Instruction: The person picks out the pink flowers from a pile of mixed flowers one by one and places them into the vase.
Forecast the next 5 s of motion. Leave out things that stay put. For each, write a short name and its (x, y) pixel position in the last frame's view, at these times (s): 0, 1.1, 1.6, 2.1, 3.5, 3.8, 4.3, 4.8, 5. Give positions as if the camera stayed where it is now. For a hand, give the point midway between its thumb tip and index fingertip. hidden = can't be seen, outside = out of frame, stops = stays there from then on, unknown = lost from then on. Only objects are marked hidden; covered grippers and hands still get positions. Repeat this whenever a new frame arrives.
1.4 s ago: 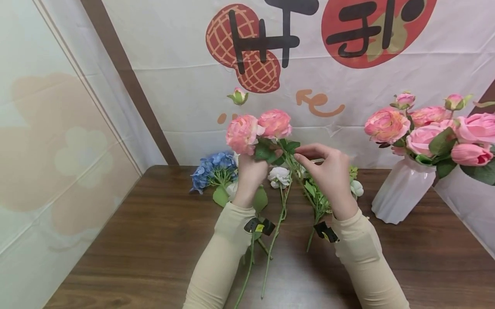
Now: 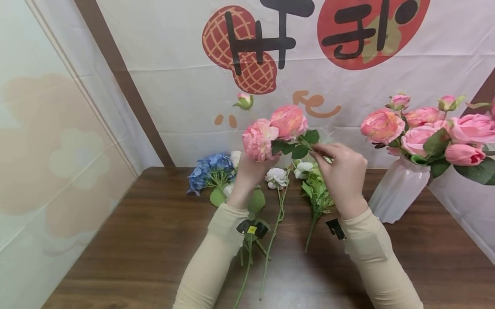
pink peony stem with two blooms and a bud: (285, 131) (323, 103) (361, 97) (381, 92) (412, 94) (403, 102) (391, 108) (391, 104) (409, 105)
left hand: (265, 149) (219, 160) (215, 159) stops
right hand: (301, 147) (347, 110) (374, 109) (388, 111) (405, 117) (401, 126) (396, 129) (399, 118) (413, 117)

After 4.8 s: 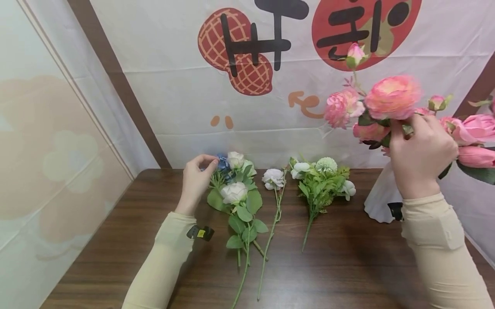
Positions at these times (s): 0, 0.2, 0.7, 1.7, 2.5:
pink peony stem with two blooms and a bud: (385, 105) (403, 105) (411, 114) (401, 130) (406, 133)
right hand: (393, 119) (407, 117) (412, 127) (408, 144) (405, 144)

